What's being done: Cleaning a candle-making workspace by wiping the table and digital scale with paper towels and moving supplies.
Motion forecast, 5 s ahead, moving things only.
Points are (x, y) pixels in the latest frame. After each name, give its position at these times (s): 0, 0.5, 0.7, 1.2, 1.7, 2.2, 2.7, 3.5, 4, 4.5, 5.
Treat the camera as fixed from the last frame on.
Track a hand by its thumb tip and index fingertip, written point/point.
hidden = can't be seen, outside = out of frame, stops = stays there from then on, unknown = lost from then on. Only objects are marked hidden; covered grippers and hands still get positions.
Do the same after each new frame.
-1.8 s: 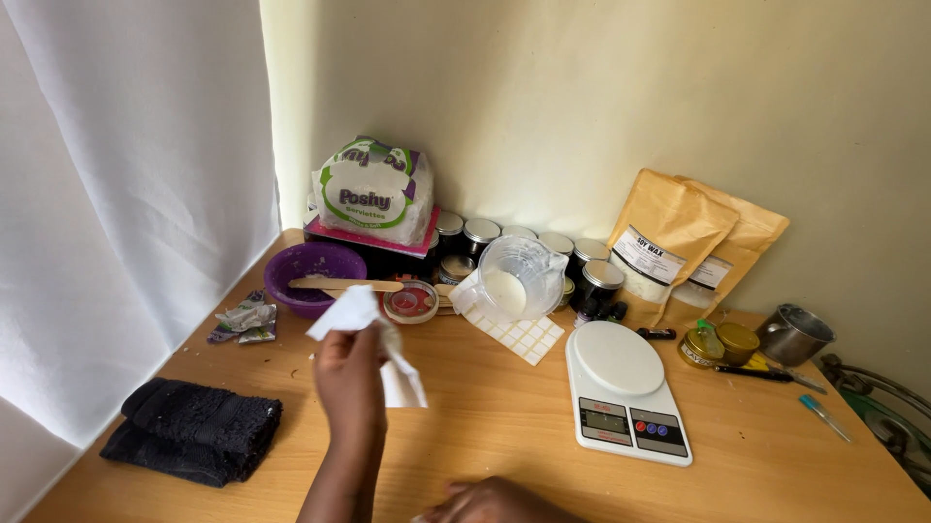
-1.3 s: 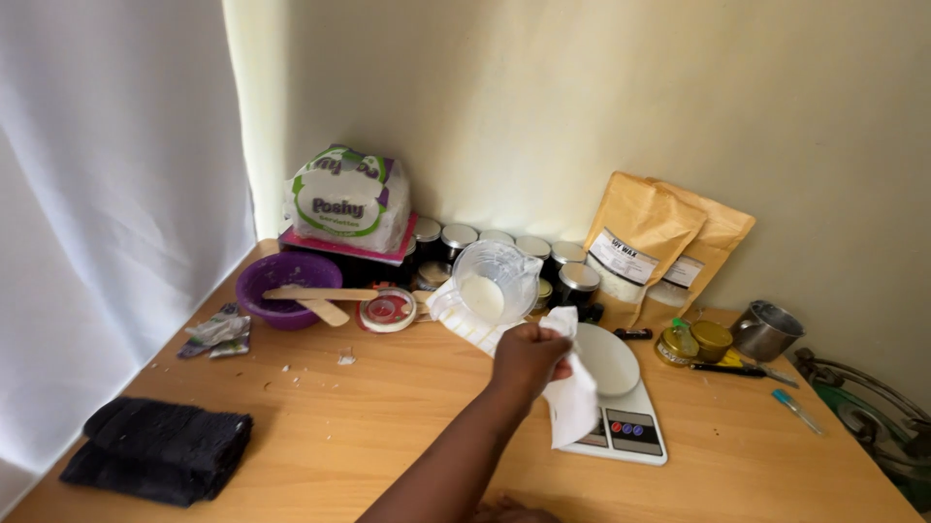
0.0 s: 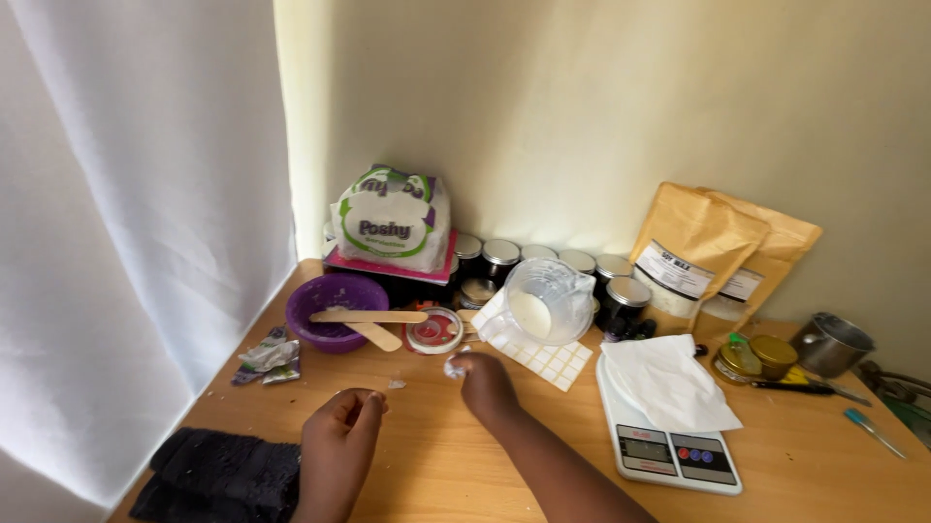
white paper towel sheet: (666, 382) (666, 382) (666, 382) (666, 382) (666, 382) (666, 382) (666, 382) (639, 411) (778, 491) (802, 498) outside
small crumpled paper towel: (455, 366) (447, 469) outside (533, 443) outside outside (578, 495) (414, 433) stops
left hand: (375, 395)/(385, 417) (418, 416)/(424, 418) (386, 412)/(391, 413) (389, 413)/(396, 411) (399, 421)/(405, 426) (410, 419)/(420, 418) outside (642, 446)/(628, 437) (782, 508)/(774, 464) outside/(789, 482) (700, 490)/(680, 431)
right hand: (473, 381)/(450, 361) (487, 489)/(447, 497) outside (543, 489)/(519, 459) outside outside (589, 506)/(583, 492) (709, 495)/(686, 458) (876, 494)/(860, 461) outside/(811, 480) outside/(871, 506)

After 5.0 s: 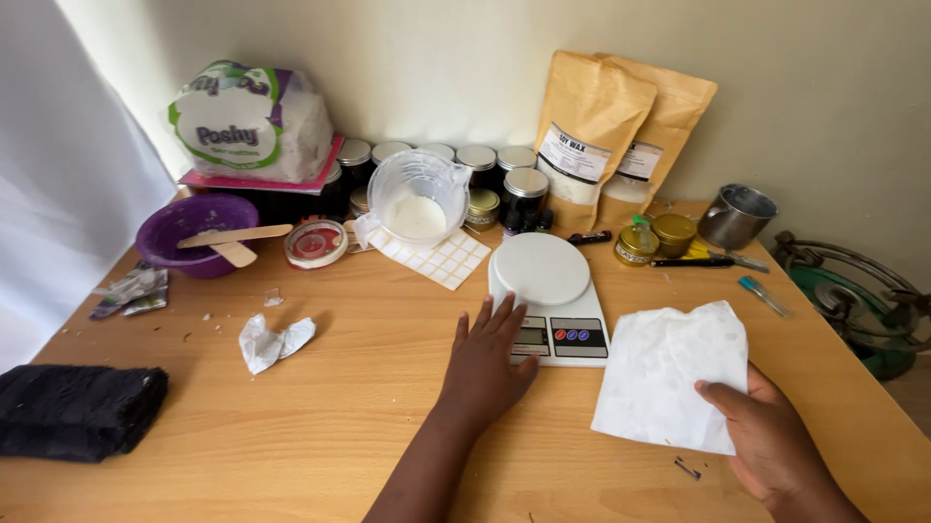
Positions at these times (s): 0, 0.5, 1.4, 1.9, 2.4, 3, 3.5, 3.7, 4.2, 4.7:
white paper towel sheet: (672, 378) (828, 328) (810, 373) (739, 308) (679, 298) (623, 266) (597, 284) (621, 321) (766, 415) (718, 328)
left hand: (533, 360)/(523, 308) (530, 376)/(498, 326) (525, 357)/(495, 332) (524, 364)/(487, 325) (519, 363)/(487, 328) (519, 361)/(484, 329) (522, 368)/(485, 330) (524, 373)/(485, 328) (528, 374)/(489, 328) (534, 378)/(494, 330)
right hand: (699, 384)/(689, 353) (828, 356)/(822, 327) (740, 352)/(767, 333) (680, 297)/(695, 277) (621, 294)/(631, 271) (574, 269)/(580, 246) (613, 297)/(599, 284) (641, 319)/(615, 325) (741, 458)/(710, 403) (664, 306)/(670, 288)

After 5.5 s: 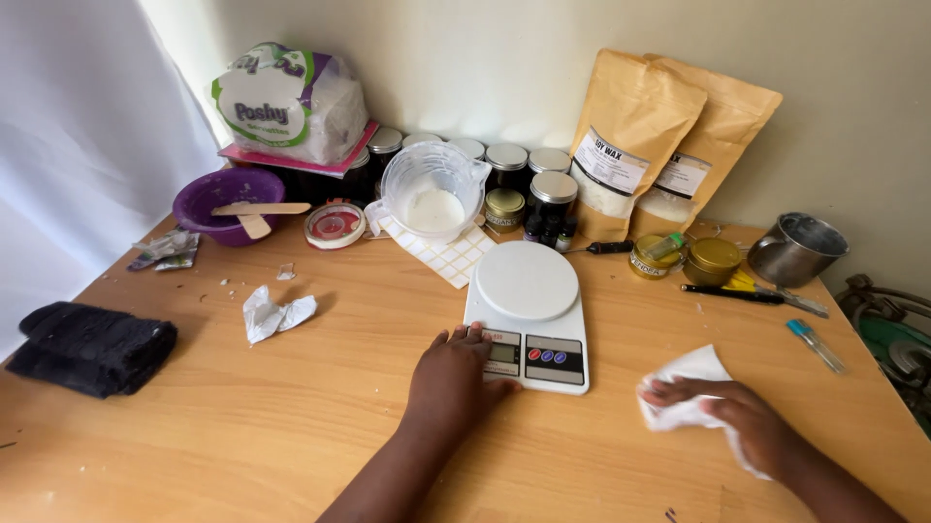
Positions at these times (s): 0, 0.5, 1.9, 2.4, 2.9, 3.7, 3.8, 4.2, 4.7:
white paper towel sheet: (687, 392) (855, 465) outside (614, 500) (766, 503) outside outside outside (508, 496)
left hand: (513, 386)/(491, 336) (512, 390)/(491, 343) (515, 387)/(497, 342) (516, 362)/(470, 358) (490, 360)/(464, 349) (488, 353)/(466, 355) (487, 354)/(467, 354) (481, 353)/(463, 353) (476, 349)/(460, 359)
right hand: (698, 399)/(657, 390) (867, 467)/(833, 437) outside/(856, 515) outside/(546, 468) outside/(721, 488) outside outside outside/(601, 478) outside/(447, 471)

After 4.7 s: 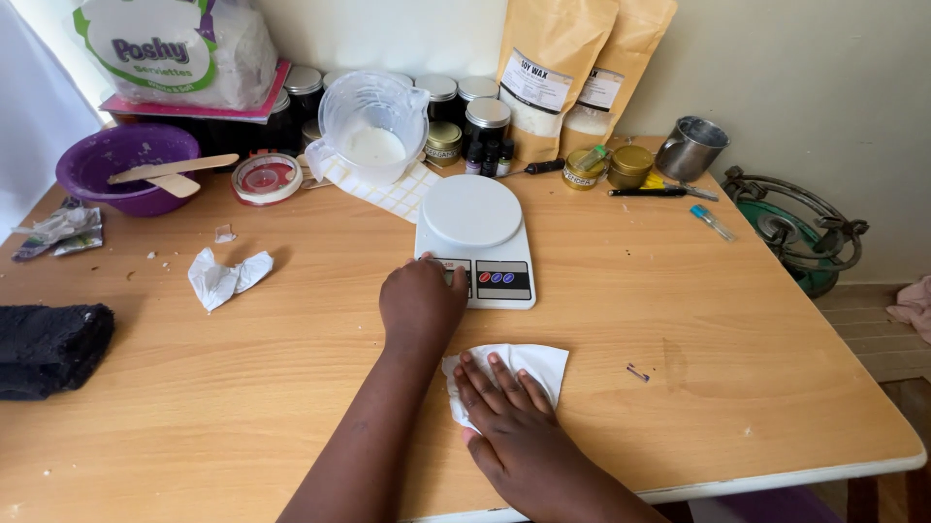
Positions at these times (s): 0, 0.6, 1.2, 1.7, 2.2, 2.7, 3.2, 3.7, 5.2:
white paper towel sheet: (512, 379) (510, 378) (511, 377) (511, 377) (510, 378) (511, 376) (508, 378) (501, 373) (459, 276)
white digital kitchen scale: (474, 240) (474, 240) (474, 240) (474, 240) (474, 240) (474, 240) (474, 240) (476, 242) (549, 226)
left hand: (453, 268)/(437, 283) (456, 270)/(432, 273) (459, 270)/(433, 269) (456, 271)/(431, 266) (456, 270)/(432, 270) (459, 271)/(437, 275) (457, 271)/(436, 276) (458, 271)/(440, 284) (351, 251)/(356, 252)
right hand: (468, 434)/(454, 374) (466, 436)/(448, 377) (466, 436)/(451, 376) (466, 436)/(452, 377) (465, 436)/(451, 375) (465, 438)/(451, 375) (463, 437)/(448, 377) (452, 427)/(441, 365) (401, 292)/(409, 258)

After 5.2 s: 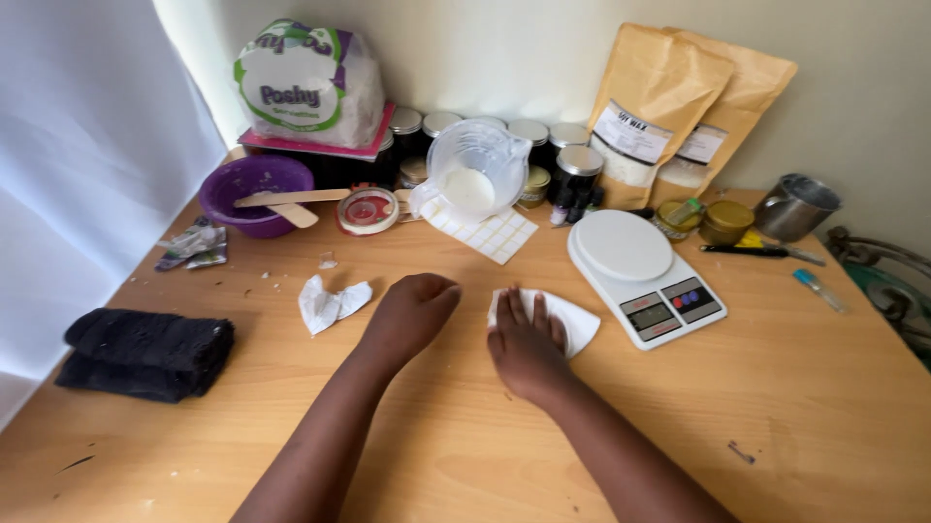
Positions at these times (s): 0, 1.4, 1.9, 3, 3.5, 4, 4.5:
white paper towel sheet: (550, 321) (447, 352) (515, 301) (445, 302) (396, 461) (568, 326) (391, 318)
small crumpled paper towel: (332, 302) (332, 302) (332, 302) (349, 272) stops
left hand: (458, 292)/(457, 290) (385, 291)/(397, 294) (374, 290)/(383, 291) (311, 283)/(306, 272) (315, 280)/(309, 268) (314, 279)/(313, 263) (313, 279)/(305, 267)
right hand: (493, 332)/(499, 297) (399, 396)/(382, 373) (473, 318)/(462, 286) (419, 337)/(396, 299) (390, 508)/(357, 492) (587, 322)/(587, 295) (390, 323)/(391, 285)

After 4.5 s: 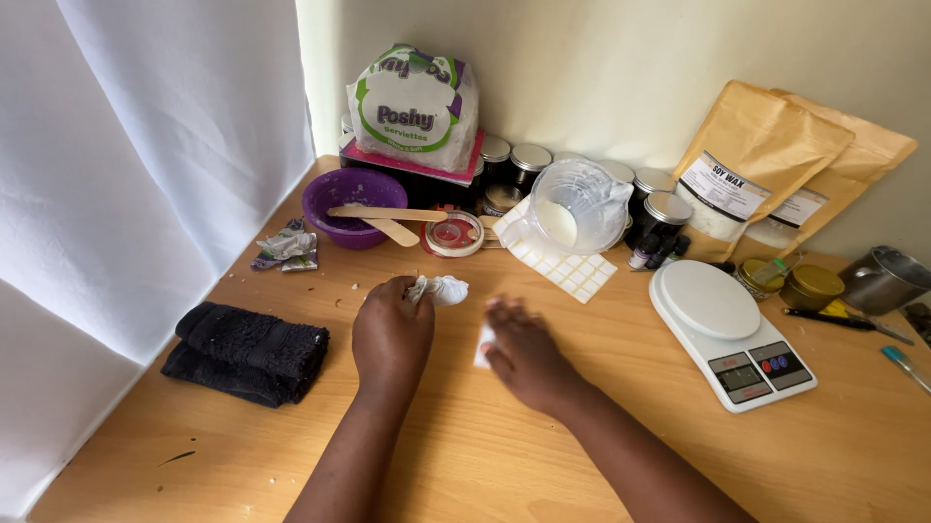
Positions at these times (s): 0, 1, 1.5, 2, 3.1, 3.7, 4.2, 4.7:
white paper towel sheet: (486, 346) (590, 425) (584, 464) (577, 509) (474, 277) (467, 509) (639, 381) (467, 484)
small crumpled paper towel: (439, 289) (440, 286) (422, 279) (452, 298) (446, 289) (455, 297) (460, 295) (480, 315)
left hand: (424, 299)/(414, 286) (417, 296)/(419, 282) (404, 287)/(402, 273) (433, 304)/(430, 295) (429, 300)/(420, 289) (437, 307)/(429, 294) (435, 307)/(435, 299) (469, 323)/(458, 322)
right hand: (486, 351)/(486, 312) (566, 447)/(607, 388) unknown

